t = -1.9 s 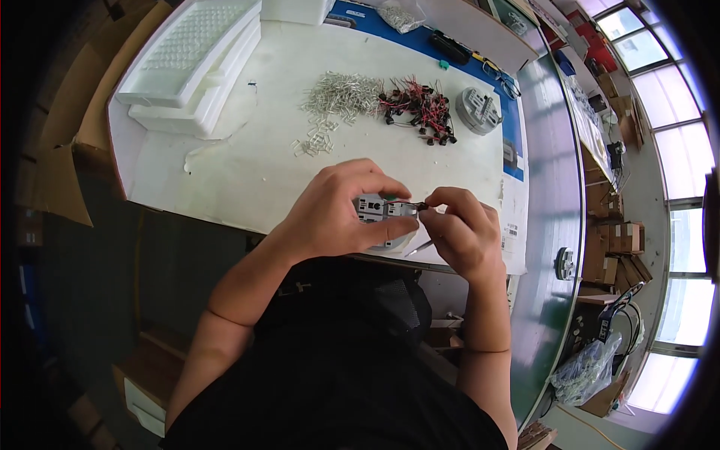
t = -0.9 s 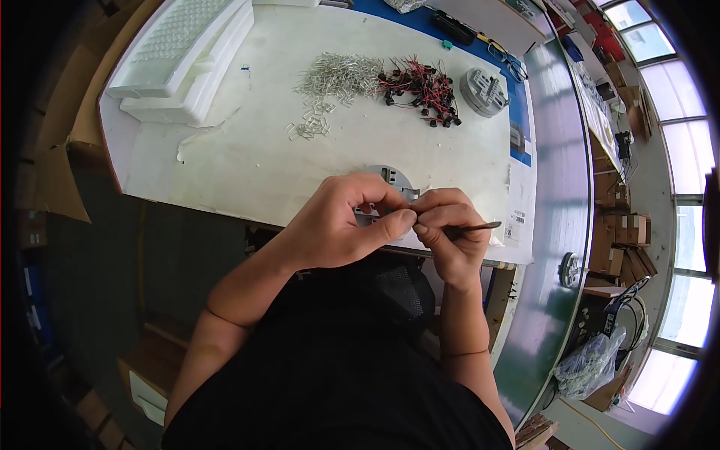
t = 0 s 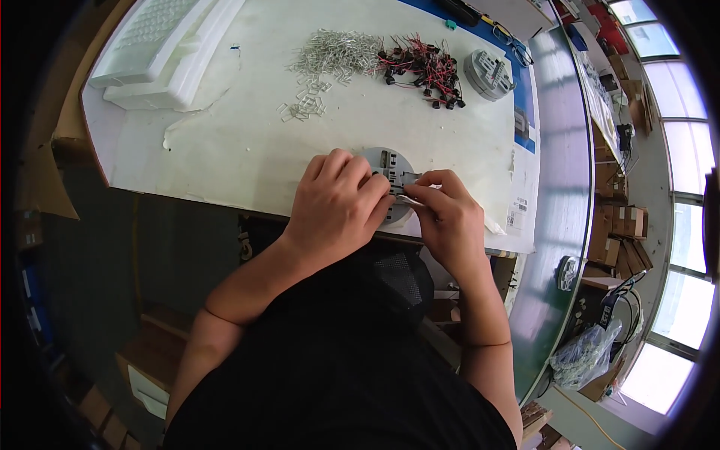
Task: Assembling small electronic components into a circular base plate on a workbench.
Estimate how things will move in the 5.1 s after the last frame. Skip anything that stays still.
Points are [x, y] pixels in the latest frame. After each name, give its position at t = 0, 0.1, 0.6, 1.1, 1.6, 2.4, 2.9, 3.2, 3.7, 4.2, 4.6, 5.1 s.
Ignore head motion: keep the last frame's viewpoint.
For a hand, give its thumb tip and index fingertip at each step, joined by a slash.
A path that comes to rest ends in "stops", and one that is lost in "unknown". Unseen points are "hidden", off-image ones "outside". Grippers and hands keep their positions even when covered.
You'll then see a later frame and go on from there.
flat-blade screwdriver: [420, 205] [414, 209] [435, 211] [460, 213] [472, 194] [346, 71] [418, 101] [424, 133] [419, 128] [432, 136] [435, 140] [438, 146]
small green plastic piece: hidden hidden [372, 145] [380, 148] [375, 145] [379, 149] [373, 165] [370, 175] [373, 174] [363, 168] [388, 157] hidden
left hand: [378, 201]/[376, 192] [381, 199]/[380, 182] [389, 192]/[383, 151] [393, 195]/[388, 154] [387, 189]/[387, 153] [392, 193]/[386, 158] [351, 169]/[354, 146] [366, 186]/[374, 162] [366, 186]/[377, 161] [362, 184]/[370, 157] [387, 168]/[395, 150] [393, 202]/[399, 141]
right hand: [415, 204]/[411, 192] [416, 204]/[409, 192] [426, 198]/[426, 191] [447, 191]/[422, 207] [471, 166]/[434, 196] [335, 91]/[340, 83] [393, 118]/[397, 111] [400, 157]/[409, 138] [395, 147]/[408, 140] [402, 140]/[405, 155] unknown

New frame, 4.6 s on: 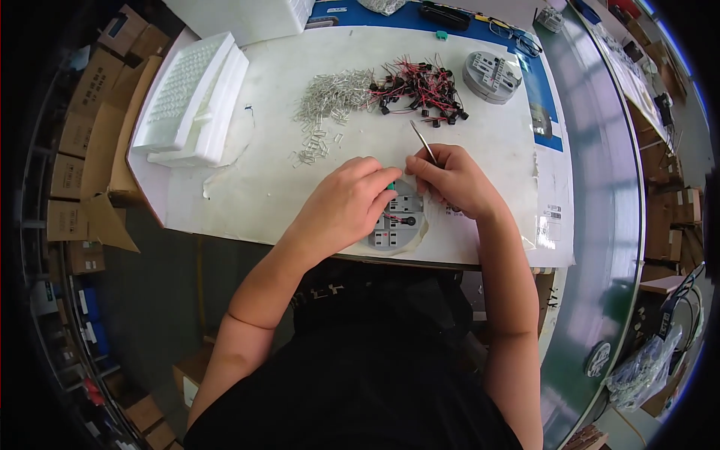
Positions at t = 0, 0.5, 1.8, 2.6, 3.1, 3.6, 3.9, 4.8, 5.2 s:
gray circular base plate: [391, 216] [402, 214] [393, 196] stops
flat-blade screwdriver: [442, 160] [446, 165] [408, 204] [403, 204] [396, 205] [396, 204] [403, 206] [395, 208] [394, 211]
left hand: [392, 196]/[398, 178] [405, 228]/[401, 168] [399, 235]/[384, 155] [398, 237]/[384, 156] stops

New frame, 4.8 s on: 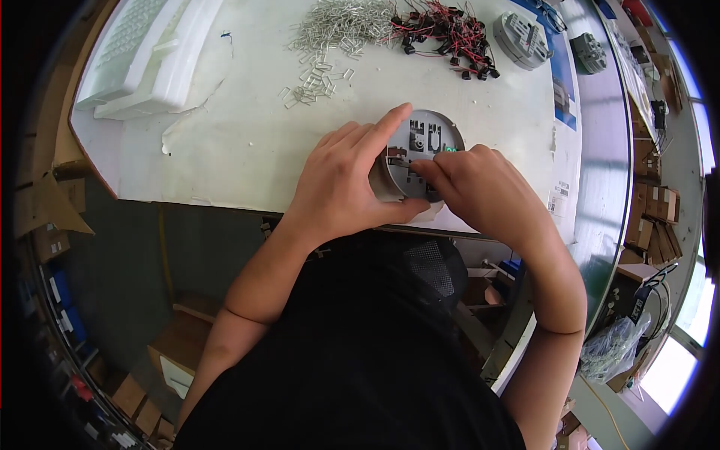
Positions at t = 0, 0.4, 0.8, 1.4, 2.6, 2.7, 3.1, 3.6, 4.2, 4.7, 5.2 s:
gray circular base plate: [422, 156] [422, 158] [425, 161] [416, 156] [621, 234] stops
gray circular base plate: [591, 52] [591, 52] [591, 52] [591, 52] [605, 90] [608, 93] [555, 125] [573, 110] [394, 161] stops
gray circular base plate: hidden hidden hidden hidden [591, 88] [596, 91] [533, 124] [546, 125] stops
gray circular base plate: hidden hidden hidden hidden [586, 90] [591, 93] [526, 129] [538, 129] stops
flat-blade screwdriver: [411, 165] [410, 169] [415, 170] [411, 163] hidden hidden [567, 143] [512, 90] [413, 31] [520, 147] [506, 181]
small green plastic piece: hidden hidden hidden hidden hidden hidden hidden hidden [372, 108] [391, 119] [405, 135]
black component with red and black wires: hidden hidden hidden hidden hidden hidden hidden hidden hidden [467, 142] [455, 171]
left hand: [416, 203]/[407, 106] [416, 205]/[411, 108] [410, 206]/[414, 109] [391, 202]/[388, 107] [339, 153]/[338, 148] [342, 152]/[341, 149] [355, 160]/[351, 157] [350, 165]/[350, 149] [404, 182]/[390, 109] [419, 160]/[409, 106] [427, 184]/[425, 165]
right hand: [422, 167]/[444, 186] [420, 173]/[442, 191] [428, 174]/[445, 189] [431, 173]/[449, 175] [574, 86]/[597, 93] [582, 92]/[609, 97] [546, 156]/[561, 110] [548, 134]/[572, 86] [410, 53]/[429, 49] [459, 154]/[464, 133] [441, 182]/[451, 168]

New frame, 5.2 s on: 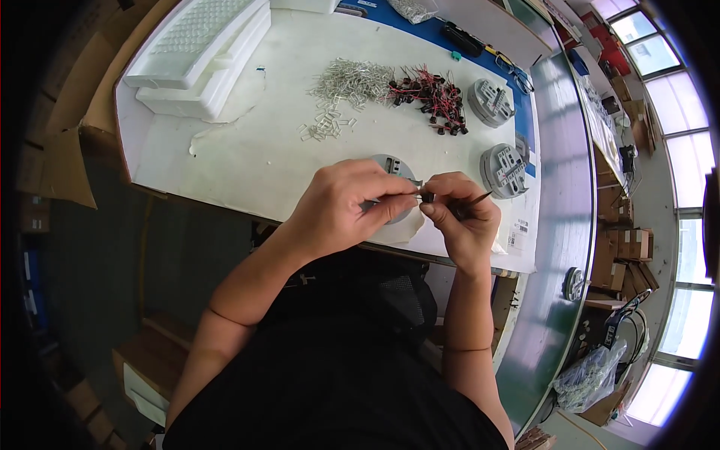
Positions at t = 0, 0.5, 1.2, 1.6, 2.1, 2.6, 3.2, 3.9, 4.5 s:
flat-blade screwdriver: [466, 206] [465, 210] [419, 206] [417, 198] [414, 220] [462, 201] [358, 110] [429, 160] [420, 162]
small green plastic piece: [392, 167] [399, 179] [387, 159] [380, 150] [381, 149] [379, 150] [364, 164] [372, 187] [368, 186]
black component with red and black wires: [426, 197] [424, 197] [408, 197] hidden hidden hidden [413, 194] hidden hidden
left hand: [405, 205]/[404, 190] [403, 198]/[408, 189] [377, 200]/[375, 192] [393, 205]/[392, 160] [392, 210]/[393, 155] [392, 209]/[393, 156] [378, 199]/[374, 171] [373, 199]/[376, 176] [369, 197]/[373, 176]
right hand: [416, 208]/[424, 196] [416, 206]/[423, 188] [414, 208]/[415, 197] [423, 206]/[425, 204] [422, 214]/[420, 204] [460, 176]/[433, 205] [362, 129]/[358, 121] [404, 173]/[412, 157] [405, 164]/[411, 176]

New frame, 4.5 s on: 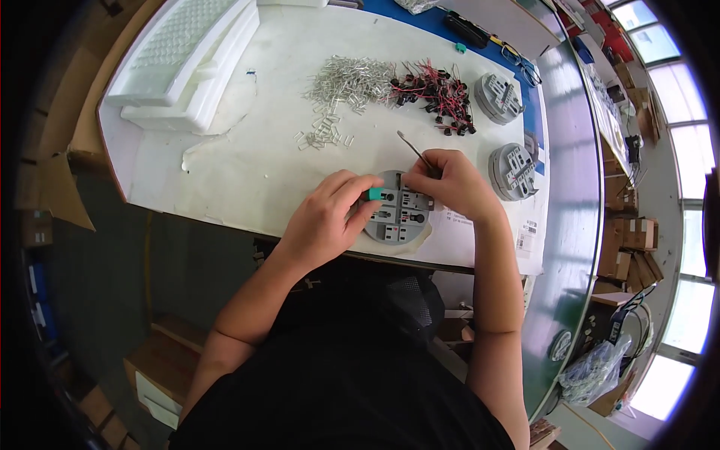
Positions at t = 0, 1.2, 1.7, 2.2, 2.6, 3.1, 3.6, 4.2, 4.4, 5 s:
gray circular base plate: [396, 208] [438, 220] [401, 202] [395, 200] [396, 198] [397, 198] [395, 201] [404, 200] [402, 196] [426, 209]
flat-blade screwdriver: [428, 165] [466, 172] [413, 208] [402, 208] [402, 209] [391, 207] [389, 203] [394, 208] [387, 204] [390, 229]
small green plastic piece: [374, 195] [407, 179] hidden hidden hidden hidden hidden hidden hidden hidden
left hand: [375, 206]/[379, 184] [409, 244]/[432, 165] [380, 245]/[375, 156] [388, 244]/[384, 162] [388, 244]/[385, 162] [387, 243]/[386, 162] [388, 244]/[386, 163] [387, 245]/[383, 161] [385, 245]/[381, 161] [357, 223]/[364, 171]
right hand: [412, 168]/[419, 180] [476, 130]/[442, 157] [416, 208]/[435, 222] [410, 210]/[431, 223] [407, 210]/[426, 224] [401, 211]/[416, 224] [403, 206]/[410, 215] [402, 210]/[421, 222] [397, 206]/[415, 221] [381, 249]/[387, 216]

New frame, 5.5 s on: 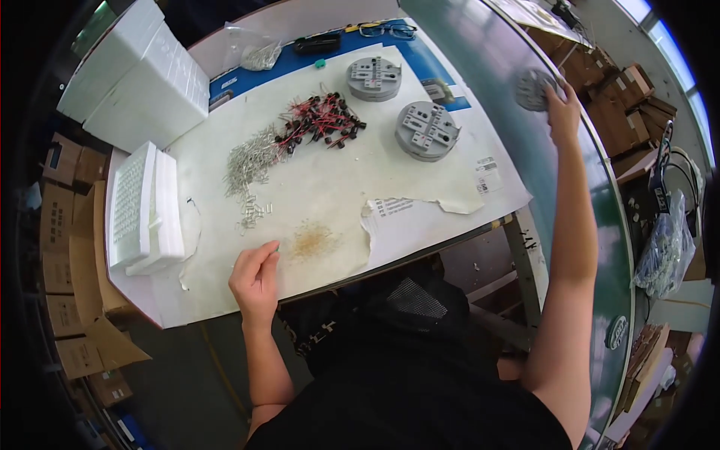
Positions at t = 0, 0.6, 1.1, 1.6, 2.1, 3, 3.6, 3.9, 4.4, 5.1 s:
gray circular base plate: [536, 89] [553, 155] stops
gray circular base plate: [428, 128] [428, 128] [330, 234] stops
flat-blade screwdriver: [407, 183] [466, 120] [365, 196] [382, 140] [368, 186] [366, 232] [390, 223] [390, 209] [386, 213] [394, 223]
small green plastic piece: hidden [290, 250] [300, 213] [314, 217] [304, 212] [307, 250] [315, 249] [314, 241] [317, 240] [310, 247]
black component with red and black wires: hidden hidden hidden [356, 140] [327, 192] [334, 244] [355, 231] [355, 223] [350, 222] [356, 230]
left hand: [277, 253]/[277, 241] [292, 253]/[289, 239] [344, 257]/[303, 208] [353, 265]/[320, 213] [321, 219]/[305, 200] [323, 254]/[319, 252] [326, 248]/[321, 248] [323, 239]/[316, 237] [331, 245]/[322, 239] [328, 248]/[321, 246]
right hand: [547, 90]/[556, 85] [459, 124]/[475, 137] [367, 193]/[378, 192] [354, 141]/[357, 134] [336, 191]/[333, 181] [340, 251]/[334, 233] [362, 233]/[357, 221] [364, 226]/[360, 215] [355, 228]/[353, 214] [366, 232]/[357, 217]

